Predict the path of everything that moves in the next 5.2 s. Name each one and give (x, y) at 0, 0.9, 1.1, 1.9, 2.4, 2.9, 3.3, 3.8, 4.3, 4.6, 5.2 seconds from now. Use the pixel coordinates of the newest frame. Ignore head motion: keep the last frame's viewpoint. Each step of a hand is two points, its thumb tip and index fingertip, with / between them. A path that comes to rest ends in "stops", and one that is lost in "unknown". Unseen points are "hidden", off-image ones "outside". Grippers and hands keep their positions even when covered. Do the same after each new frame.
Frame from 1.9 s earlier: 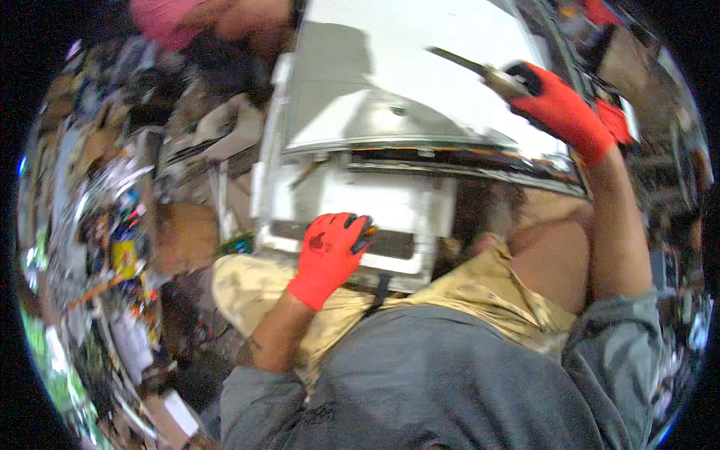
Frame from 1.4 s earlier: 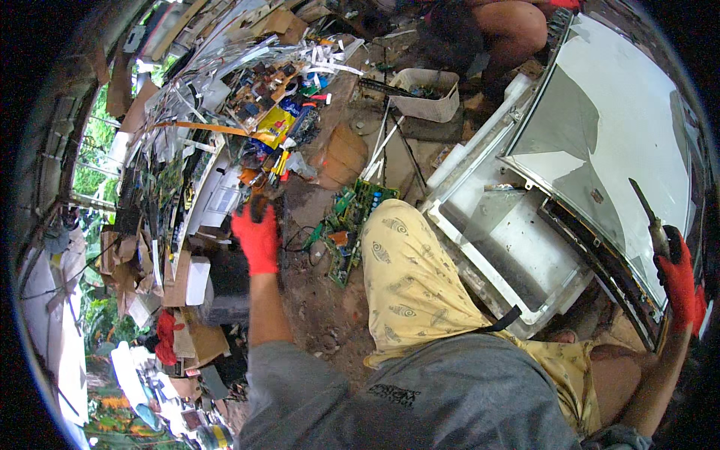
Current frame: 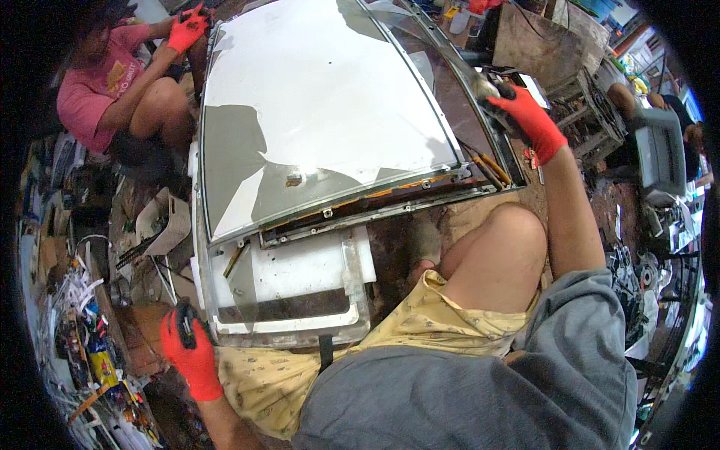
knife with pale wrapped handle: (479, 83) (478, 135) hidden hidden hidden hidden hidden hidden hidden hidden hidden
left hand: (192, 325)/(178, 310) (207, 312)/(200, 301) (209, 308)/(202, 298) (206, 315)/(199, 303) (206, 303)/(198, 290) (212, 251)/(204, 240) (218, 243)/(215, 242) (217, 238)/(212, 238) (214, 239)/(210, 239) (214, 235)/(209, 235) (210, 239)/(207, 241)
right hand: (487, 99)/(486, 92) (482, 141)/(490, 127) (459, 130)/(461, 123) (429, 123)/(443, 125) (436, 113)/(442, 122) (435, 106)/(443, 117) (436, 105)/(440, 115) (442, 107)/(445, 117) (433, 105)/(443, 118) (435, 100)/(437, 113) (435, 107)/(435, 116)

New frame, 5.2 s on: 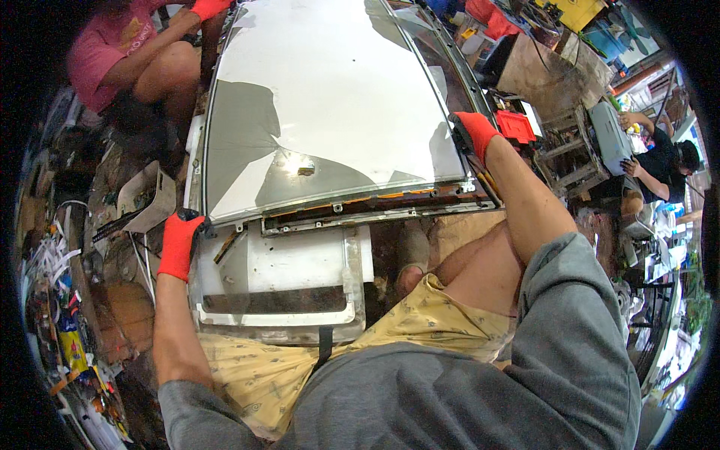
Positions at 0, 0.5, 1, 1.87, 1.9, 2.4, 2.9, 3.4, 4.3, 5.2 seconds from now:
right hand: (450, 120)/(448, 128) (488, 168)/(488, 168) (478, 170)/(475, 168) (464, 171)/(463, 169) (465, 170)/(463, 168) (472, 167)/(468, 164) (434, 179)/(437, 152) (415, 198)/(413, 166) (414, 199)/(408, 179) (420, 201)/(408, 165)

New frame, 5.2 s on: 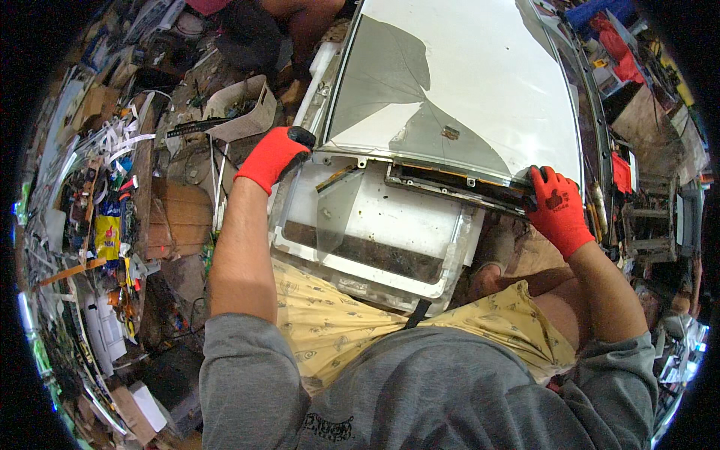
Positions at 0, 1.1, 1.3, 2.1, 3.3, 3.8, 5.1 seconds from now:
large triangular glass shard: (566, 62) (566, 62) (566, 62) (566, 62) (557, 41) (593, 48) (482, 96)
left hand: (309, 152)/(310, 148) (324, 151)/(308, 147) (324, 151)/(309, 146) (312, 153)/(303, 145) (295, 163)/(289, 150) (297, 164)/(290, 150) (338, 222)/(313, 201)
right hand: (533, 208)/(535, 170) (537, 204)/(539, 170) (552, 186)/(550, 160) (593, 108)/(594, 106) (567, 64)/(567, 67) (603, 61)/(604, 63) (537, 128)/(519, 130)

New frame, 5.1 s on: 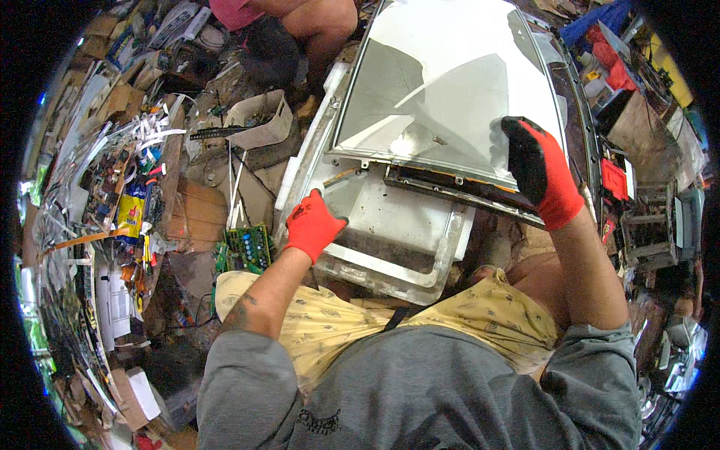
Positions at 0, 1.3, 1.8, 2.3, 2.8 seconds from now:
large triangular glass shard: (461, 103) (391, 177) (389, 194) (339, 169) (348, 171)
narrow glass shard: (341, 197) (360, 159) (358, 176) (313, 137) (309, 144)
left hand: (342, 219)/(320, 201) (312, 169)/(330, 157) (335, 191)/(345, 174) (299, 171)/(304, 156) (312, 171)/(313, 161)
right hand: (508, 125)/(495, 129) (446, 189)/(432, 192) (435, 199)/(427, 202) (467, 208)/(463, 194) (449, 284)/(449, 280)

